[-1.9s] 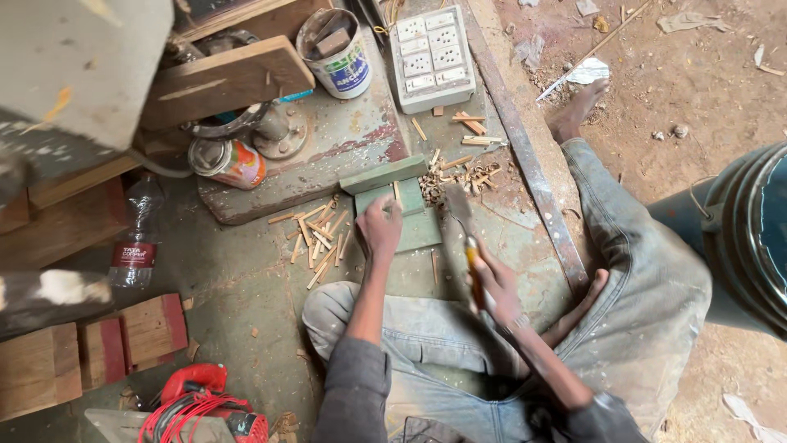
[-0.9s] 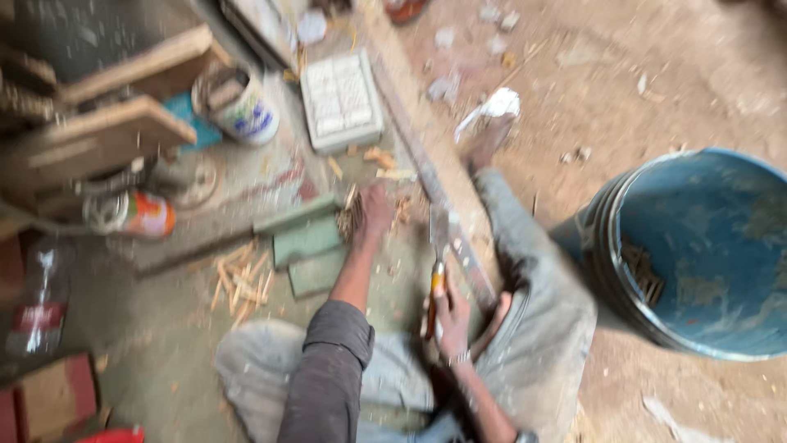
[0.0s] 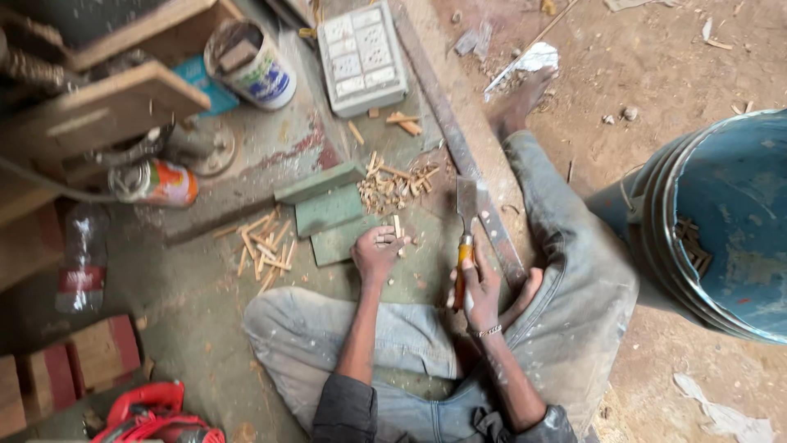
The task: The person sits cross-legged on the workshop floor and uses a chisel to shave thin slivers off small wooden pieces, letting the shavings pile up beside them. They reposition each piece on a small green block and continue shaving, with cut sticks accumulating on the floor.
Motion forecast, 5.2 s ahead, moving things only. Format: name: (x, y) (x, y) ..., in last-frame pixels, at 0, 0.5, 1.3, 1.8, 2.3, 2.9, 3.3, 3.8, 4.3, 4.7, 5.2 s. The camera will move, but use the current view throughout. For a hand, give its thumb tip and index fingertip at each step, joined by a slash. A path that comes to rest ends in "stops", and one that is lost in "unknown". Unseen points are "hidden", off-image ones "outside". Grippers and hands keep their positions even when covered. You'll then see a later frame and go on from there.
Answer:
wide chisel with yellow-orange handle: (466, 240) (465, 239) (380, 267) (376, 272) (373, 267) (368, 250) (365, 251) (395, 257) (389, 256) (370, 243) (407, 246)
small pale wooden stick: (397, 226) (338, 199) stops
left hand: (406, 238)/(397, 228) (351, 197)/(342, 195) (356, 234)/(355, 223) (361, 241)/(358, 225) (361, 234)/(361, 219) (351, 217)/(353, 203) (343, 222)/(342, 203) (316, 233)/(318, 218) (371, 240)/(376, 220) (365, 221)/(365, 199) (337, 239)/(337, 230)
right hand: (466, 263)/(476, 238) (467, 262)/(477, 234) (384, 290)/(387, 258) (380, 295)/(385, 264) (378, 290)/(382, 264) (373, 267)/(374, 243) (366, 267)/(368, 237) (403, 281)/(404, 250) (395, 272)/(391, 247) (378, 256)/(375, 244) (414, 269)/(417, 239)

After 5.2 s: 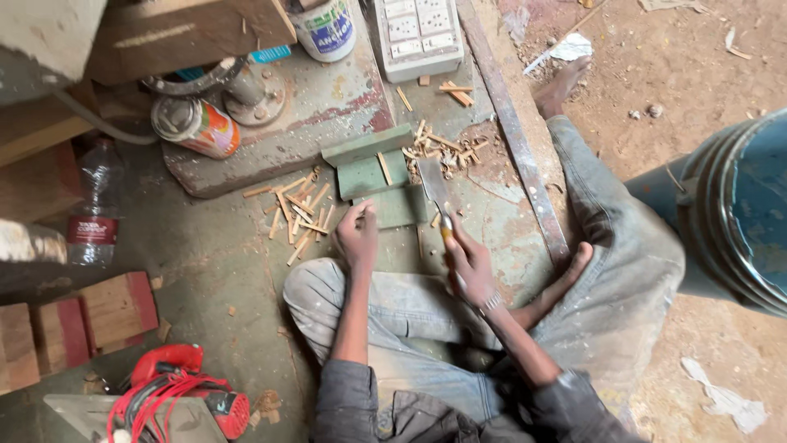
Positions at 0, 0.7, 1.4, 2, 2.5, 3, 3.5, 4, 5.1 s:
wide chisel with yellow-orange handle: (444, 219) (446, 243) (437, 230) (415, 213) (391, 213) (477, 242) (446, 244) (414, 236) (414, 228)
left hand: (369, 208)/(368, 200) (377, 172)/(375, 171) (397, 170)/(388, 172) (413, 200)/(408, 184) (392, 188)/(392, 174) (386, 172)/(379, 172) (376, 168)/(377, 170) (409, 214)/(405, 198) (421, 216)/(412, 197)
right hand: (451, 241)/(454, 213) (453, 268)/(453, 238) (442, 251)/(443, 223) (420, 229)/(417, 225) (385, 225)/(383, 221) (478, 263)/(483, 234) (453, 264)/(452, 234) (420, 259)/(419, 230) (421, 247)/(415, 236)

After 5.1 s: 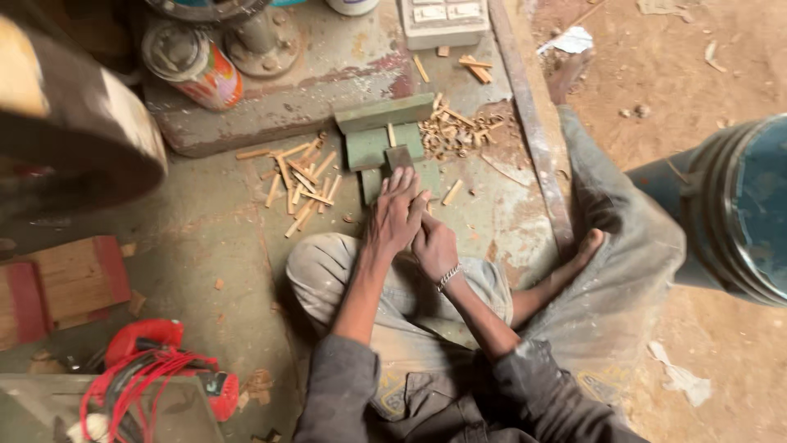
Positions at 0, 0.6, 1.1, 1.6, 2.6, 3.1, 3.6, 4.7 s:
wide chisel with yellow-orange handle: (414, 207) (424, 211) (420, 210) (415, 202) (469, 226) (466, 221) (485, 215) (491, 217)
small pale wooden stick: (391, 135) (391, 135) (391, 135) (391, 135) (390, 134) (380, 197) hidden hidden
left hand: (425, 194)/(415, 175) (434, 206)/(421, 177) (425, 201)/(420, 176) (424, 192)/(415, 165) (389, 144)/(376, 135) (354, 208)/(349, 200) (370, 216)/(352, 188) (402, 201)/(380, 170)
right hand: (420, 227)/(414, 216) (434, 238)/(428, 226) (426, 231)/(423, 211) (421, 220)/(416, 207) (473, 249)/(476, 219) (467, 245)/(472, 217) (484, 236)/(494, 211) (489, 235)/(501, 212)

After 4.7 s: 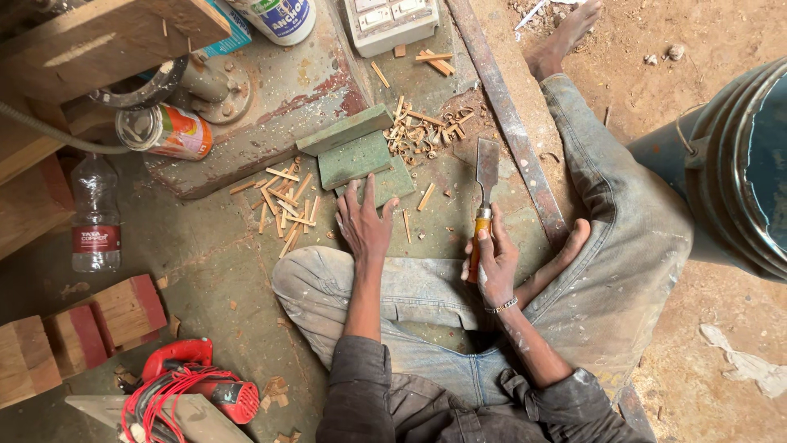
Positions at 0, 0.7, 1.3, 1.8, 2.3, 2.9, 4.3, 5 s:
flat green block: (354, 160) (354, 160) (354, 160) (354, 160) (356, 159) (339, 146) (356, 158) (351, 158)
left hand: (397, 203)/(369, 176) (402, 190)/(378, 177) (366, 195)/(341, 169) (368, 168)/(334, 161) (359, 159)/(324, 156) (325, 163)/(318, 147) (366, 180)/(359, 168) (370, 218)/(355, 192)

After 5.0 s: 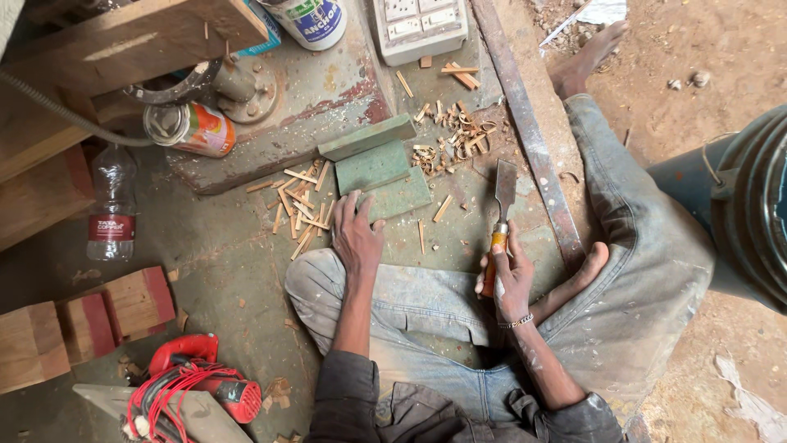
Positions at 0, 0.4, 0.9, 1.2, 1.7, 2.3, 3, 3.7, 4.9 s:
wide chisel with yellow-orange handle: (500, 226) (502, 226) (506, 225) (510, 224) (518, 228) (468, 230) (419, 224) (417, 198) (426, 211)
small pale wooden stick: (443, 208) (443, 208) (437, 202) (434, 207) (388, 157) (384, 156) (370, 153) stops
left hand: (383, 225)/(371, 198) (387, 221)/(374, 200) (447, 211)/(442, 199) (441, 216)/(437, 206) (394, 165)/(394, 163) (393, 147)/(395, 148) (411, 200)/(409, 182) (415, 177)/(409, 149) (408, 175)/(407, 168)
right hand: (495, 247)/(511, 220) (497, 247)/(512, 220) (501, 246)/(517, 220) (503, 247)/(520, 219) (512, 252)/(530, 221) (474, 256)/(477, 224) (423, 246)/(425, 216) (420, 208)/(421, 189) (430, 229)/(430, 203)

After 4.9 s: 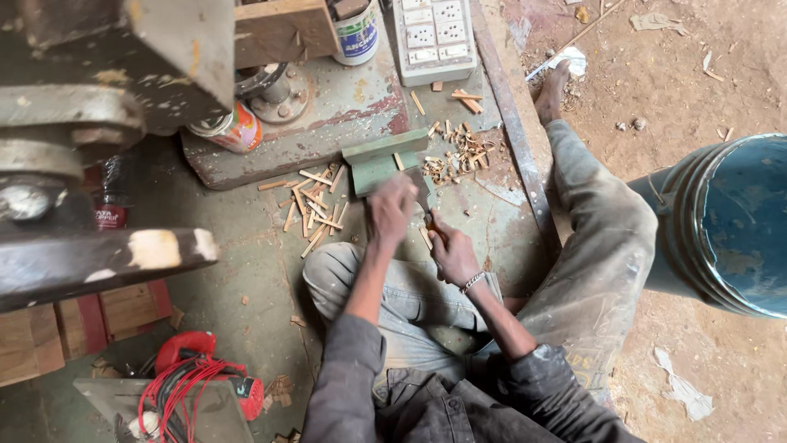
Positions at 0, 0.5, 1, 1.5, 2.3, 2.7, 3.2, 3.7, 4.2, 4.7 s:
wide chisel with yellow-orange handle: (428, 218) (421, 212) (449, 216) (419, 231) (413, 207) (459, 219) (472, 231) (438, 234) (431, 226) (427, 220)
left hand: (413, 185)/(411, 178) (419, 192)/(409, 177) (391, 185)/(392, 176) (417, 210)/(414, 194) (420, 175)/(418, 160) (393, 167)/(390, 164) (406, 164)/(399, 164) (416, 189)/(413, 183) (423, 208)/(420, 197) (422, 199)/(419, 192)
right hand: (432, 234)/(430, 211) (421, 220)/(419, 203) (452, 232)/(449, 209) (424, 244)/(425, 238) (414, 216)/(413, 216) (467, 236)/(466, 214) (475, 248)/(479, 223) (443, 252)/(441, 225) (437, 243)/(435, 217) (432, 239)/(430, 213)

